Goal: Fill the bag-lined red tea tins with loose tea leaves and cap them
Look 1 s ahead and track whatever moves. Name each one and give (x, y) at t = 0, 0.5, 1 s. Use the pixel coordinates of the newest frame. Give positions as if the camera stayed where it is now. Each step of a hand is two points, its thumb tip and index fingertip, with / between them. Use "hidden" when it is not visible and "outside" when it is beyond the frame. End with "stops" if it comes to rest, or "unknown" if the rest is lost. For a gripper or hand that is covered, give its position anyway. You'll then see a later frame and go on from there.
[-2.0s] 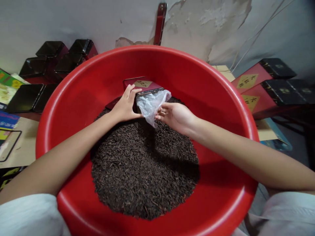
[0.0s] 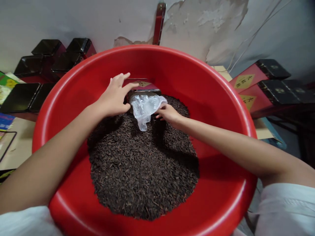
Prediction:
clear plastic liner bag: (146, 108) (148, 103) (150, 96)
left hand: (136, 106)/(139, 88) (146, 104)/(145, 105) (132, 87)/(130, 91)
right hand: (153, 110)/(157, 110) (149, 102)/(156, 111) (172, 91)/(175, 92)

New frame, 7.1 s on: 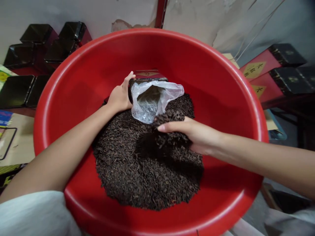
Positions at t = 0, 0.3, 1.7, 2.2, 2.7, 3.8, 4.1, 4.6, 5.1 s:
red tea tin: (146, 88) (145, 85) (138, 80) (143, 89) (144, 88) (129, 68) (133, 70) (137, 79) (141, 87)
clear plastic liner bag: (153, 99) (149, 96) (147, 69) (151, 91) (153, 89) (119, 36) (119, 37) (137, 65) (150, 87)
left hand: (136, 101)/(137, 77) (137, 101)/(137, 77) (139, 92)/(126, 67) (136, 101)/(132, 72) (138, 97)/(134, 72) (131, 82)/(114, 62) (130, 81)/(117, 63) unknown
right hand: (158, 130)/(154, 126) (159, 78)/(147, 84) (146, 144)/(150, 129) unknown

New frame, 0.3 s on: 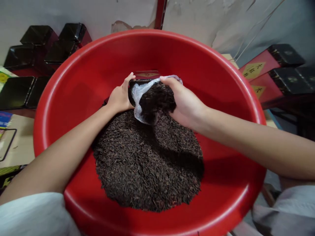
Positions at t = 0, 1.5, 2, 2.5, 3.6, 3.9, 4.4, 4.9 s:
red tea tin: (145, 85) (138, 80) (143, 89) (144, 89) (129, 69) (133, 70) (137, 79) (141, 87)
clear plastic liner bag: (149, 96) (147, 70) (151, 91) (153, 89) (119, 37) (119, 37) (137, 66) (150, 87)
left hand: (137, 102)/(137, 77) (139, 92)/(126, 67) (136, 101)/(132, 73) (138, 98)/(134, 73) (131, 82)/(114, 62) (130, 82)/(117, 64) unknown
right hand: (159, 79)/(147, 84) (147, 145)/(150, 130) unknown

